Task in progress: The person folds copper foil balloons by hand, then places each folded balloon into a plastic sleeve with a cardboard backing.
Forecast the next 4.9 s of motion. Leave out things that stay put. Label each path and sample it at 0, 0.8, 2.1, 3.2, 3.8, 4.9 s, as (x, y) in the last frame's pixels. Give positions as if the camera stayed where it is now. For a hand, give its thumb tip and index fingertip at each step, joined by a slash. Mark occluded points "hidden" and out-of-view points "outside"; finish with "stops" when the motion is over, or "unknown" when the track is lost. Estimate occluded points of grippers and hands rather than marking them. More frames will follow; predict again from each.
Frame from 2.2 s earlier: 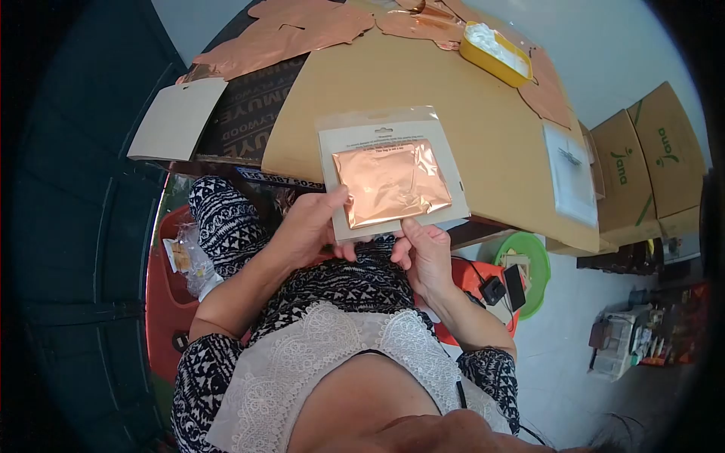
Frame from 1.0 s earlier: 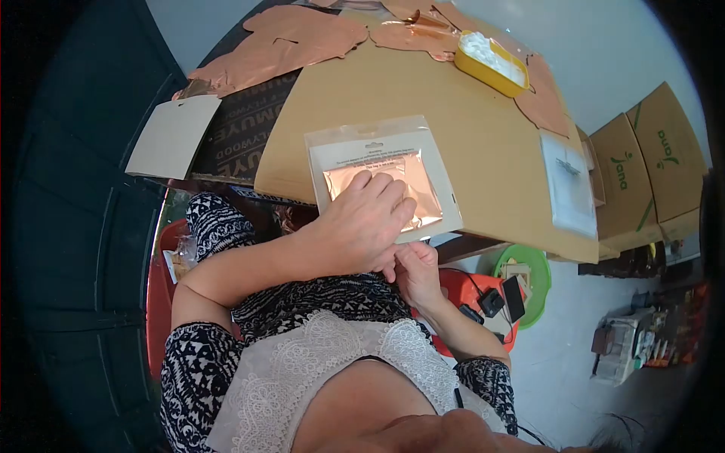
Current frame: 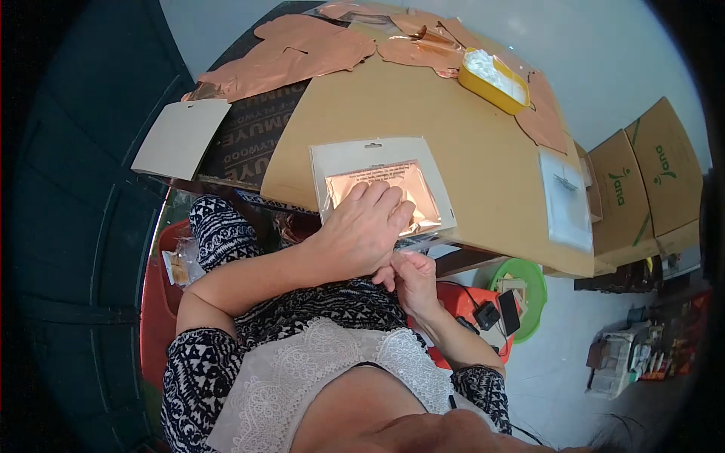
clear sleeve with cardboard backing and folded copper balloon: (382, 195) (389, 157) (400, 162) stops
thin white straw: hidden hidden hidden (406, 169) (372, 150) (474, 233)
left hand: (387, 235)/(406, 210) (392, 189)/(402, 152) (359, 128)/(362, 110) (364, 251)/(371, 226) (367, 263)/(371, 237) (424, 194)/(441, 145)
right hand: (394, 254)/(380, 264) (462, 211)/(440, 212) (517, 98)/(523, 101) (428, 184)/(426, 169) (376, 196)/(378, 183) (482, 249)/(493, 259)

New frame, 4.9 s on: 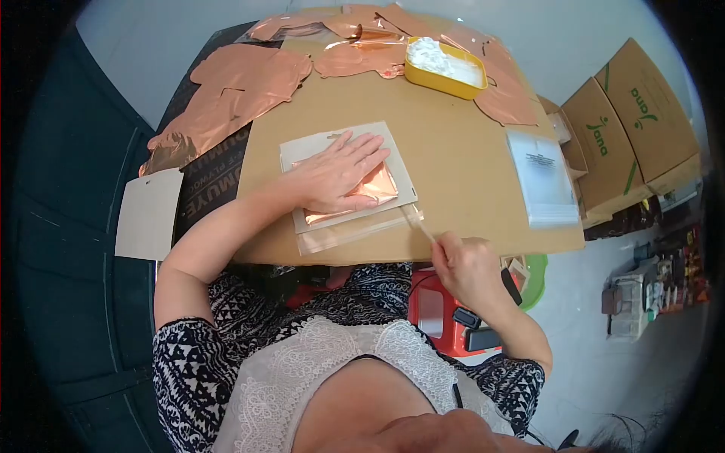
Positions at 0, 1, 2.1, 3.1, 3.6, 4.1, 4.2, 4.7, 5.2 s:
clear sleeve with cardboard backing and folded copper balloon: (349, 181) (349, 181) (341, 233) (339, 207) (356, 208) (369, 218) (371, 217) (379, 220) (340, 171)
thin white straw: (427, 232) (399, 209) hidden hidden hidden hidden hidden hidden hidden
right hand: (439, 246)/(451, 255) (409, 213)/(425, 221) (404, 267)/(398, 287) (388, 140)/(389, 148) (374, 139)/(367, 130) (378, 141)/(383, 135) (380, 139)/(383, 134) (392, 130)/(393, 131) (469, 90)/(460, 88)

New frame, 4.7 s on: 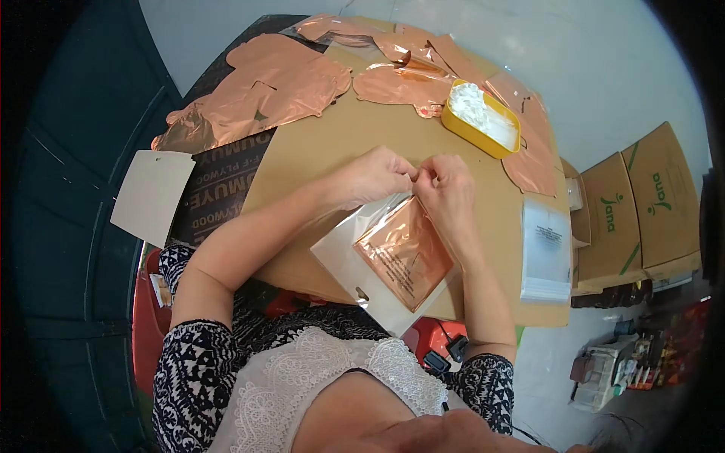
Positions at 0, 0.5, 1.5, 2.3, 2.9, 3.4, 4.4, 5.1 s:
clear sleeve with cardboard backing and folded copper balloon: (391, 254) (367, 198) (365, 203) (353, 198) (356, 200) (355, 207) (547, 324) hidden
thin clear adhesive liner strip: hidden (460, 147) hidden (439, 212) hidden hidden hidden (495, 170)
left hand: (410, 187)/(420, 184) (324, 134)/(339, 131) (320, 139)/(335, 130) (317, 138)/(316, 132) (331, 130)/(340, 115) (323, 127)/(339, 111) (287, 130)/(302, 136) (401, 224)/(410, 200)
right hand: (427, 173)/(428, 174) (506, 149)/(498, 144) (424, 180)/(408, 158) (461, 184)/(449, 191) (420, 182)/(417, 188) (425, 191)/(418, 193) (561, 344)/(553, 346) (493, 168)/(458, 167)

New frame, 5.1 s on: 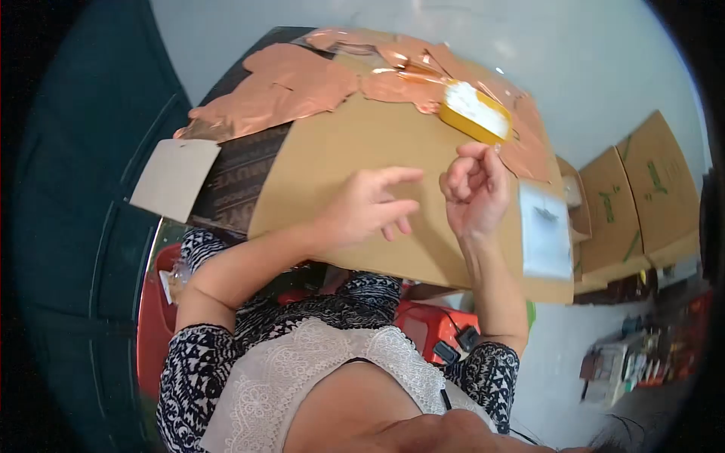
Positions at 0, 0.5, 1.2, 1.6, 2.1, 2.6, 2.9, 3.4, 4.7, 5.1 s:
thin clear adhesive liner strip: (497, 152) (392, 215) (370, 199) (134, 164) hidden hidden hidden hidden hidden hidden
left hand: (414, 205)/(420, 184) (348, 216)/(352, 215) (368, 211)/(372, 208) (152, 192)/(156, 188) (166, 250)/(164, 253) (135, 227)/(137, 230) (157, 248)/(163, 246) (116, 153)/(113, 151) (321, 95)/(306, 97) (326, 91)/(324, 93)
right hand: (495, 151)/(463, 151) (425, 151)/(392, 162) (373, 155)/(342, 162) (416, 146)/(386, 143) (450, 146)/(430, 148) (445, 150)/(425, 155) (438, 152)/(417, 160) (436, 153)/(415, 162) (423, 157)/(411, 172) (421, 159)/(412, 165)

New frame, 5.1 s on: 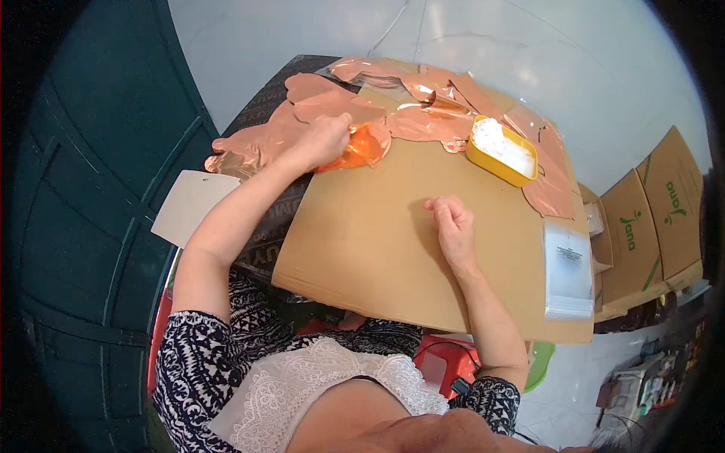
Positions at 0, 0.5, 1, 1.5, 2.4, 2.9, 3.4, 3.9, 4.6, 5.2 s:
copper foil letter A balloon: (300, 127) (340, 177) (351, 193) (391, 230) (402, 237) (398, 257) (365, 206) (365, 195) (366, 232) (369, 248)
stack of copper foil letter balloons: hidden (290, 123) (290, 123) (290, 123) (288, 132) (261, 152) (261, 152) (261, 152) (261, 152) (291, 131)
left hand: (345, 130)/(343, 132) (392, 247)/(395, 232) (354, 271)/(361, 244) (355, 211)/(366, 184) (334, 140)/(356, 118) (383, 269)/(402, 248) (385, 136)/(388, 140) (364, 141)/(360, 144) (358, 175)/(349, 178) (351, 166)/(337, 133)
right hand: (438, 202)/(429, 207) (421, 214)/(420, 202) (452, 206)/(438, 188) (469, 306)/(452, 293) (468, 309)/(453, 290) (488, 312)/(473, 278) (566, 205)/(558, 177) (470, 230)/(490, 198) (449, 315)/(466, 301) (409, 255)/(416, 218)

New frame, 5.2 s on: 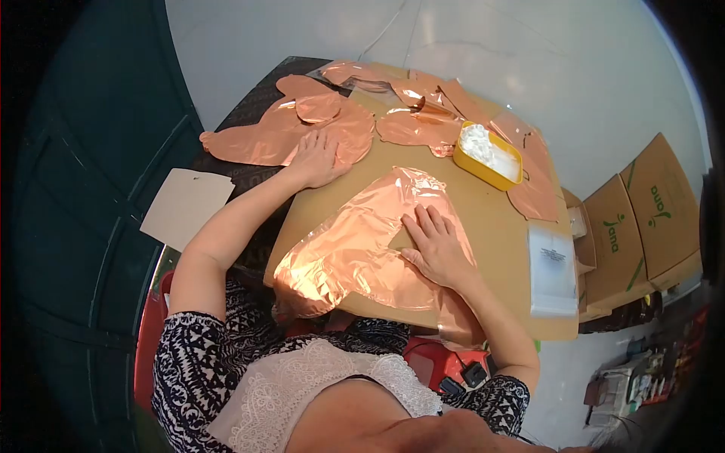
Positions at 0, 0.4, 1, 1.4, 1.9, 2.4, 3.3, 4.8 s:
small copper foil balloon: (418, 128) (418, 128) (423, 126) (418, 126) (416, 124) (416, 124) (418, 123) (437, 113)
left hand: (347, 168)/(334, 136) (346, 152)/(328, 130) (374, 116)/(387, 126) (360, 119)/(377, 131) (383, 124)/(391, 126) (392, 128)/(396, 127) (390, 127)/(395, 127) (398, 133)/(399, 139)
right hand: (403, 252)/(410, 217) (401, 244)/(407, 209) (406, 161)/(404, 153) (394, 144)/(395, 143) (405, 132)/(408, 132) (406, 123)/(415, 132) (402, 135)/(403, 137) (443, 97)/(442, 99)

